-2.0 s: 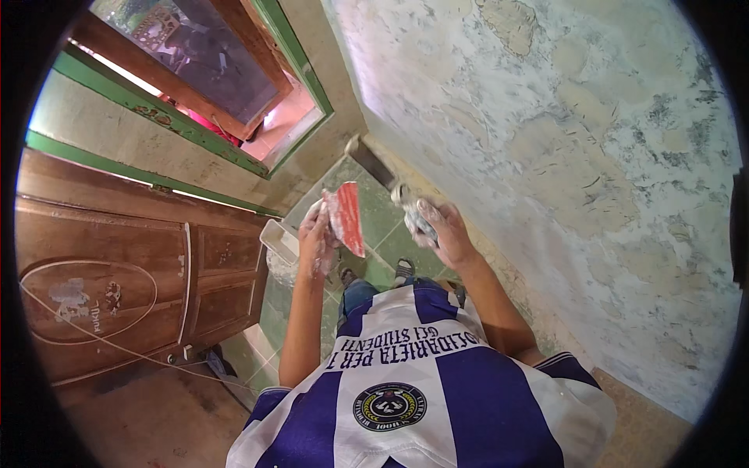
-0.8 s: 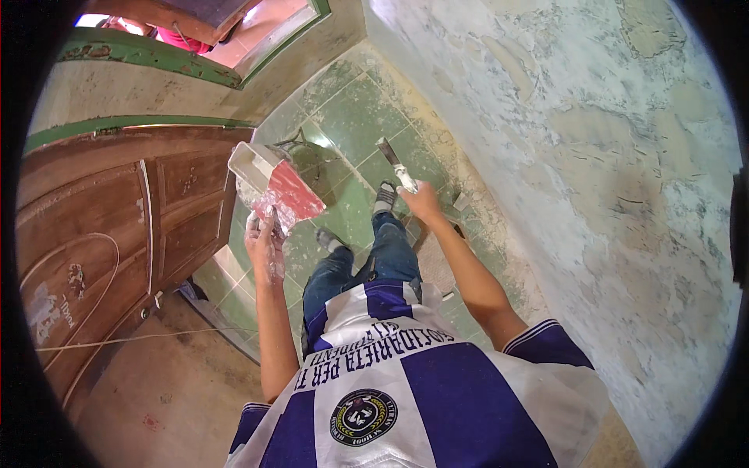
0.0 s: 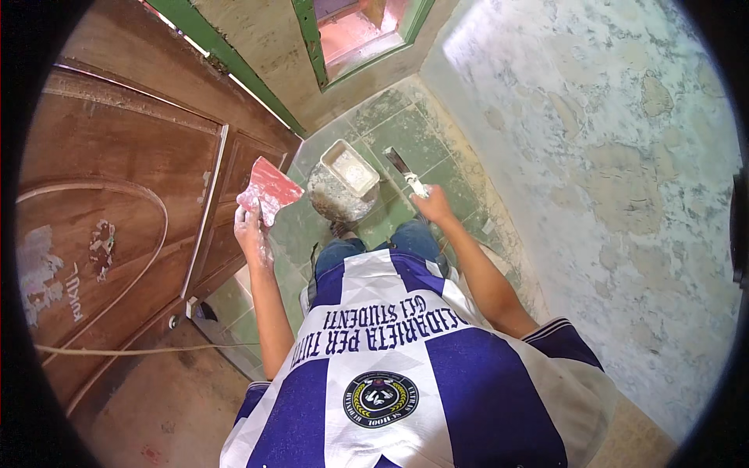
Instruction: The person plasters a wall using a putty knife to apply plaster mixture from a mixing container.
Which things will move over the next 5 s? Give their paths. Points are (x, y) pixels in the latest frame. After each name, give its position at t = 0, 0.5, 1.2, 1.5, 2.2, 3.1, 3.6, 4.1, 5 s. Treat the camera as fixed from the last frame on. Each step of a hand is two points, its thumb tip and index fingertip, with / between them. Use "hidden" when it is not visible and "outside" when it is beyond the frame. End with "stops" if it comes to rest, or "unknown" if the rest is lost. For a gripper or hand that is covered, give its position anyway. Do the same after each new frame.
red plastic scraper: (269, 190) (281, 203) (332, 154) (340, 154) (332, 164) (346, 176) (340, 176) (338, 173) (345, 174)
metal putty knife: (407, 174) (371, 186) (371, 189) (375, 192) (382, 189) (409, 191) (429, 198) (427, 200) (373, 155)
white rectangular plaster container: (350, 168) (350, 168) (350, 168) (351, 170) (343, 171) (335, 174) (325, 170) (323, 170) (346, 166)
left hand: (256, 202)/(254, 196) (264, 208)/(262, 204) (325, 154)/(327, 150) (335, 154)/(332, 151) (329, 157)/(322, 156) (343, 169)/(336, 162) (340, 166)/(332, 166) (334, 165)/(335, 163) (345, 160)/(350, 159)
right hand: (411, 197)/(419, 195) (380, 200)/(388, 194) (371, 199)/(382, 199) (376, 204)/(387, 204) (388, 203)/(394, 201) (410, 208)/(413, 205) (432, 217)/(433, 214) (431, 218)/(432, 216) (370, 169)/(379, 167)

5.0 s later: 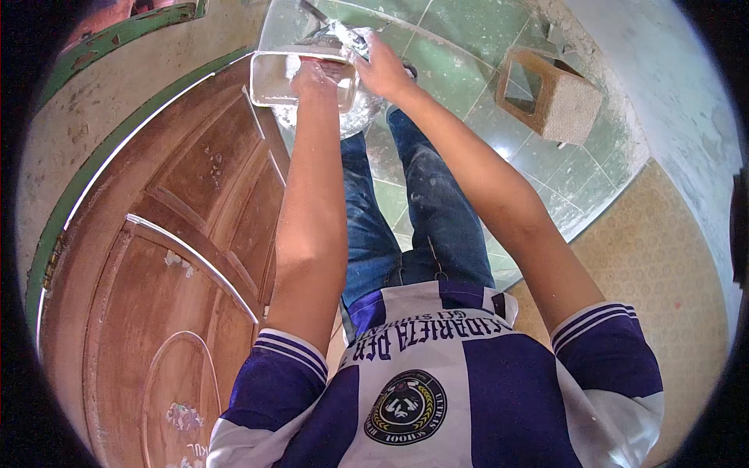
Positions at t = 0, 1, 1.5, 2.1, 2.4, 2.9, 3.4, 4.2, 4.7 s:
red plastic scraper: (324, 67) (326, 71) (320, 81) (306, 100) (295, 101) (291, 99) (267, 103) (96, 236) (93, 334)
metal putty knife: (336, 29) (349, 23) (350, 28) (350, 32) (374, 38) (425, 73) (445, 135) (421, 312) (366, 341)
left hand: (310, 52)/(317, 44) (309, 56)/(315, 47) (313, 83)/(310, 70) (295, 114)/(292, 100) (282, 123)/(273, 108) (280, 127)/(271, 106) (250, 131)/(249, 100) (65, 264)/(41, 177) unknown
right hand: (347, 54)/(360, 39) (355, 51)/(369, 33) (357, 56)/(369, 37) (363, 60)/(372, 39) (386, 68)/(393, 49) (446, 117)/(451, 97) (454, 183)/(457, 164) (445, 346)/(443, 317) (409, 368)/(402, 341)

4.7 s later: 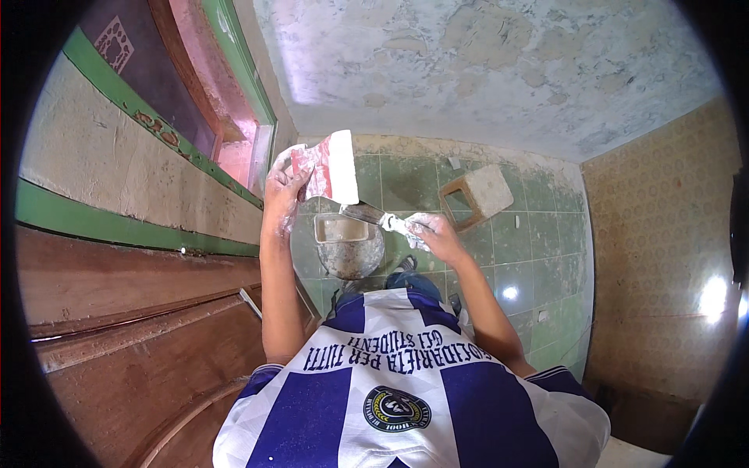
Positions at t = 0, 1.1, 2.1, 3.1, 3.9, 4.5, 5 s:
red plastic scraper: (326, 170) (334, 170) (350, 184) (389, 174) (413, 157) (453, 146) (472, 159)
metal putty knife: (386, 220) (396, 212) (403, 192) (426, 171) (449, 154) (484, 180) (483, 153)
left hand: (308, 169)/(301, 151) (315, 173)/(307, 156) (329, 187)/(325, 164) (374, 168)/(374, 154) (388, 142)/(388, 131) (432, 139)/(425, 130) (452, 153)/(446, 142)
right hand: (408, 227)/(404, 229) (422, 209)/(417, 215) (426, 187)/(420, 188) (454, 182)/(451, 161) (469, 170)/(471, 152) (506, 170)/(498, 173) (505, 145)/(497, 149)

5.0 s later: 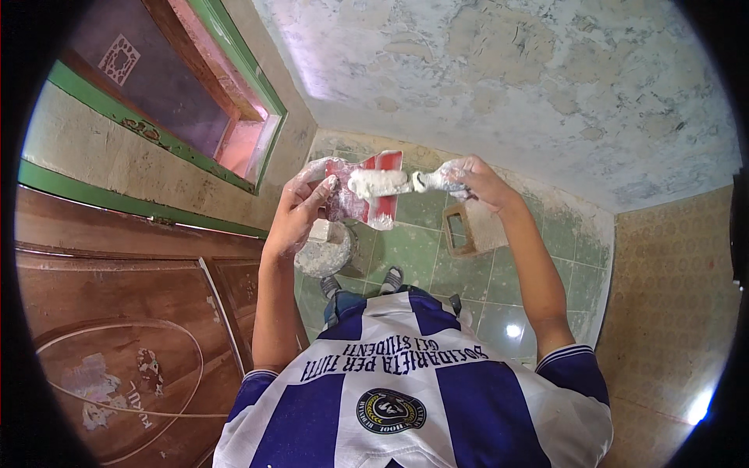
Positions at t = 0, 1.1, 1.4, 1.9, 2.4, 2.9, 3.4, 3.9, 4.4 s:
red plastic scraper: (366, 190) (384, 104) (402, 71) (416, 42) (433, 33) (428, 40) (426, 45) (448, 43) (480, 52)
metal putty knife: (412, 181) (470, 121) (444, 85) (458, 92) (451, 70) (459, 42) (470, 69) (493, 82) (525, 101)
left hand: (330, 180)/(338, 166) (360, 96)/(372, 90) (377, 61)/(385, 58) (397, 37)/(400, 34) (414, 28)/(419, 26) (408, 30)/(416, 29) (407, 34)/(414, 39) (430, 33)/(437, 36) (470, 52)/(472, 52)
right hand: (443, 176)/(436, 180) (489, 145)/(492, 130) (460, 102)/(464, 90) (479, 102)/(478, 100) (473, 76)/(468, 78) (477, 50)/(476, 47) (477, 85)/(485, 77) (497, 96)/(503, 93) (530, 120)/(533, 114)

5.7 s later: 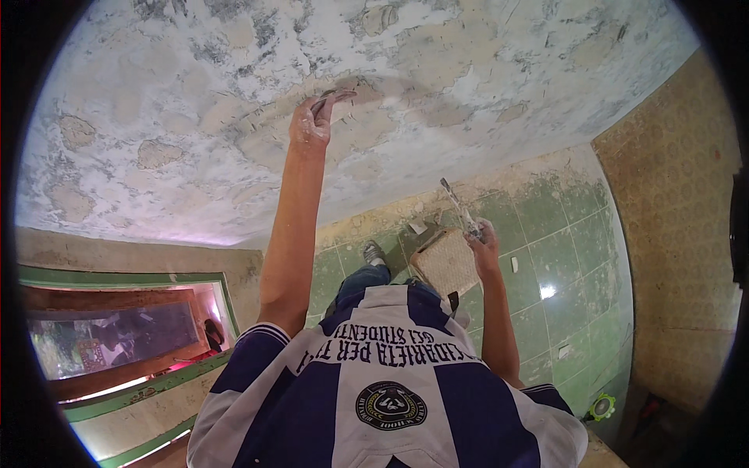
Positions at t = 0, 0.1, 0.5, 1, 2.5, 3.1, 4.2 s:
red plastic scraper: (331, 97) (328, 97) (338, 144) (339, 111) (337, 100) (325, 88) (323, 90)
metal putty knife: (461, 209) (462, 210) (466, 220) (468, 226) (470, 236) (475, 243) (470, 238)
left hand: (311, 97)/(314, 97) (308, 101)/(311, 99) (329, 144)/(329, 139) (324, 111)/(325, 110) (324, 101)/(324, 99) (292, 98)/(299, 95) (302, 87)/(307, 86)
right hand: (468, 236)/(475, 222) (469, 238)/(475, 224) (471, 249)/(478, 235) (472, 253)/(479, 239) (472, 261)/(479, 247) (475, 267)/(483, 254) (472, 261)/(478, 248)

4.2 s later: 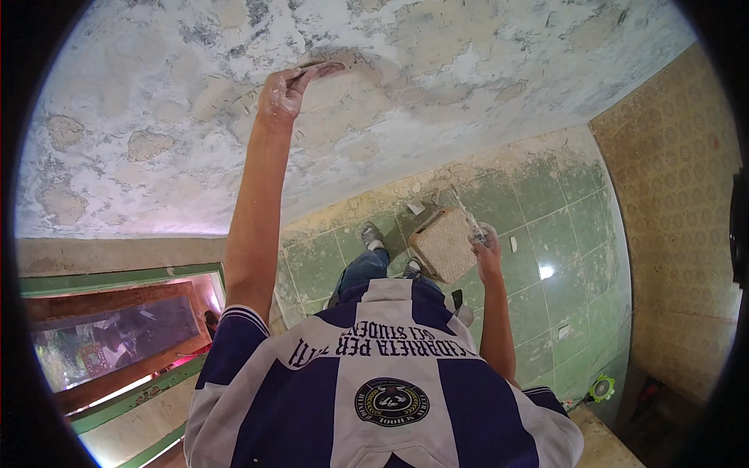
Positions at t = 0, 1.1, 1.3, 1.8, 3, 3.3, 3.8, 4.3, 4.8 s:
red plastic scraper: (314, 70) (343, 139) (345, 145) (349, 170) (326, 171) (350, 196) (325, 143) (320, 104) (326, 94)
metal putty knife: (469, 216) (446, 194) (444, 189) (426, 198) (392, 203) (376, 183) (391, 121) (406, 94) (409, 100)
left hand: (292, 68)/(297, 67) (326, 180)/(325, 168) (326, 180)/(326, 168) (329, 203)/(329, 183) (312, 200)/(312, 190) (335, 214)/(335, 199) (305, 157)/(311, 150) (316, 128)/(313, 121) (328, 119)/(328, 111)
right hand: (472, 239)/(477, 226) (480, 223)/(470, 211) (476, 211)/(468, 203) (454, 218)/(449, 210) (424, 223)/(416, 215) (405, 203)/(398, 196) (410, 139)/(411, 130) (420, 113)/(424, 103) (422, 120)/(427, 110)

